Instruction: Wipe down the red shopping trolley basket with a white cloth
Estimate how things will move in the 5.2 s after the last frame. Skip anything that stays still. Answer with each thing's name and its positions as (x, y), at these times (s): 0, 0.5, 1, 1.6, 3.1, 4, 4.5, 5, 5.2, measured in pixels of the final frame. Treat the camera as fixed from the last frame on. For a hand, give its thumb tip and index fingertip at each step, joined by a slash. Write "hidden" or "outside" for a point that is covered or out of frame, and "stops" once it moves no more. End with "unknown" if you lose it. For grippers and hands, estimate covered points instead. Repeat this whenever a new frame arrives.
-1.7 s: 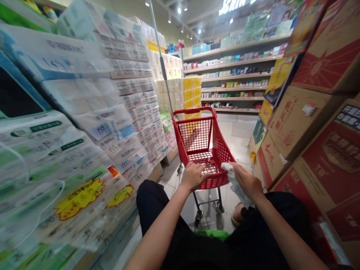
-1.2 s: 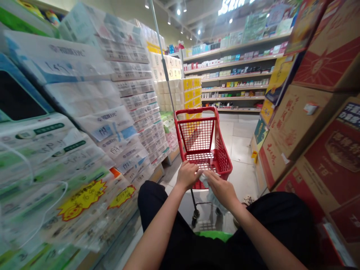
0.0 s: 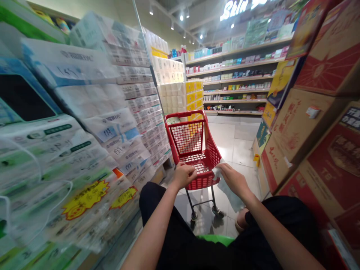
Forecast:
white cloth: (225, 184) (217, 188) (215, 183) (207, 165) (220, 188) (217, 167) (211, 188) (213, 170) (204, 186)
left hand: (195, 171)/(192, 177) (193, 169)/(189, 174) (203, 177)/(200, 179) (202, 173)/(200, 175) (213, 176)/(207, 176) (213, 180)/(206, 172) (204, 180)/(198, 179) (202, 177)/(198, 181) (196, 177)/(193, 180)
right hand: (221, 171)/(217, 168) (214, 178)/(210, 175) (206, 170)/(210, 173) (204, 155)/(207, 159) (209, 176)/(211, 178) (216, 154)/(212, 155) (206, 176)/(208, 180) (209, 161)/(209, 166) (204, 174)/(205, 179)

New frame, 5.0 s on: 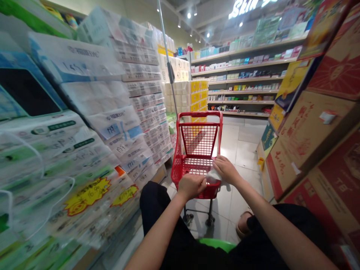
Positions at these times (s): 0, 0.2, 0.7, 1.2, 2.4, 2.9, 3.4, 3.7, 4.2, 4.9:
red shopping trolley: (197, 156) (198, 156) (201, 157) (206, 159) (220, 160) (219, 159) (219, 158) stops
white cloth: (217, 174) (207, 190) (216, 168) (204, 192) (208, 193) (235, 166) (210, 189) (226, 172) (207, 194) (207, 194)
left hand: (205, 180)/(201, 184) (199, 180)/(195, 182) (203, 185)/(200, 187) (195, 179)/(191, 182) (206, 172)/(203, 174) (205, 171)/(202, 178) (205, 170)/(202, 175) stops
right hand: (213, 164)/(213, 169) (207, 177)/(208, 182) (218, 160)/(217, 163) (205, 183)/(207, 184) (205, 179)/(206, 179) (236, 156)/(234, 156) (211, 178)/(208, 174) (228, 163)/(226, 162) (207, 181)/(205, 176) (204, 182)/(204, 178)

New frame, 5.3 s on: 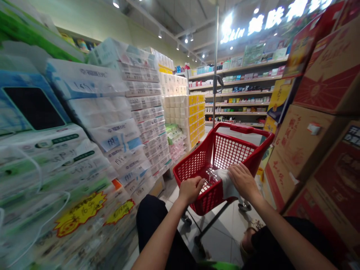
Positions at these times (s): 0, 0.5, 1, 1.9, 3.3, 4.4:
white cloth: (227, 184) (220, 191) (229, 176) (217, 195) (203, 203) (225, 185)
left hand: (204, 180)/(201, 187) (203, 180)/(200, 187) (203, 178)/(199, 186) (199, 177)/(199, 176) (208, 180)/(203, 172) (198, 182)/(193, 182)
right hand: (229, 174)/(226, 170) (221, 181)/(217, 175) (237, 165)/(232, 158) (209, 183)/(206, 181) (200, 185)/(198, 185) (227, 176)/(220, 170)

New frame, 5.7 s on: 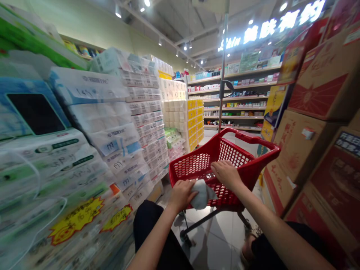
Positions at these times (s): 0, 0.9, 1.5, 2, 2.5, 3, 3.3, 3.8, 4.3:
red shopping trolley: (218, 171) (218, 169) (217, 169) (219, 168) (220, 168) (214, 167) (210, 164) (209, 168) (209, 167)
white cloth: (202, 194) (204, 194) (219, 190) (200, 202) (199, 204) (209, 203) (204, 204) (190, 202) (209, 216)
left hand: (197, 190)/(196, 181) (197, 186)/(197, 187) (214, 182)/(210, 181) (195, 195)/(193, 195) (196, 194)/(192, 196) (204, 190)/(202, 189) (202, 199)/(201, 197) (187, 195)/(188, 191) (210, 203)/(206, 196)
right hand: (213, 170)/(211, 169) (223, 167)/(225, 173) (221, 168)/(223, 174) (226, 167)/(229, 172) (201, 181)/(202, 185) (205, 179)/(206, 185) (210, 175)/(213, 182) (213, 175)/(216, 183) (210, 186)/(210, 192)

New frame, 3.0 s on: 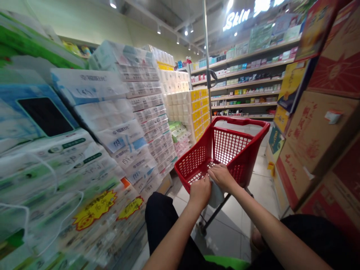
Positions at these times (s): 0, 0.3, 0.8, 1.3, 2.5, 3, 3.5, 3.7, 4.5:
red shopping trolley: (219, 159) (215, 157) (214, 160) (214, 160) (214, 160) (215, 162) (216, 163) (217, 162) (214, 164)
white cloth: (215, 195) (210, 197) (195, 195) (214, 208) (224, 205) (193, 191) (210, 201) (218, 205) (198, 183)
left hand: (209, 182)/(207, 182) (207, 191)/(206, 189) (192, 188)/(193, 184) (215, 195)/(211, 189) (228, 196)/(224, 186) (196, 189)/(196, 182) (211, 195)/(205, 190) (218, 199)/(212, 194) (195, 171)/(199, 168)
right hand: (209, 172)/(211, 178) (214, 168)/(218, 175) (219, 168)/(222, 175) (215, 179)/(215, 185) (225, 181)/(223, 187) (223, 185)/(223, 190) (226, 185)/(229, 189) (224, 188)/(228, 194) (225, 187)/(227, 190)

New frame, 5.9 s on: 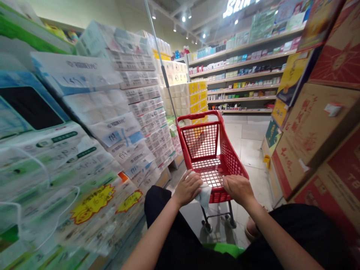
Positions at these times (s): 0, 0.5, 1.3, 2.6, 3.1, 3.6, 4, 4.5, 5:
red shopping trolley: (210, 157) (210, 159) (209, 157) (198, 154) (196, 154) stops
white cloth: (205, 195) (212, 196) (223, 192) (216, 183) (198, 183) (197, 185) (195, 185) (203, 186) (204, 190)
left hand: (201, 189)/(203, 186) (210, 194)/(208, 189) (223, 191)/(219, 188) (216, 180)/(214, 178) (185, 183)/(188, 176) (186, 172)/(185, 173) (182, 178)/(179, 180) (202, 172)/(204, 177) (202, 186)/(203, 178)
right hand: (224, 180)/(227, 186) (226, 181)/(229, 186) (226, 179)/(229, 184) (217, 180)/(213, 174) (215, 182)/(212, 177) (213, 183)/(208, 178) (213, 184)/(208, 179) (211, 183)/(204, 177) (212, 186)/(206, 177)

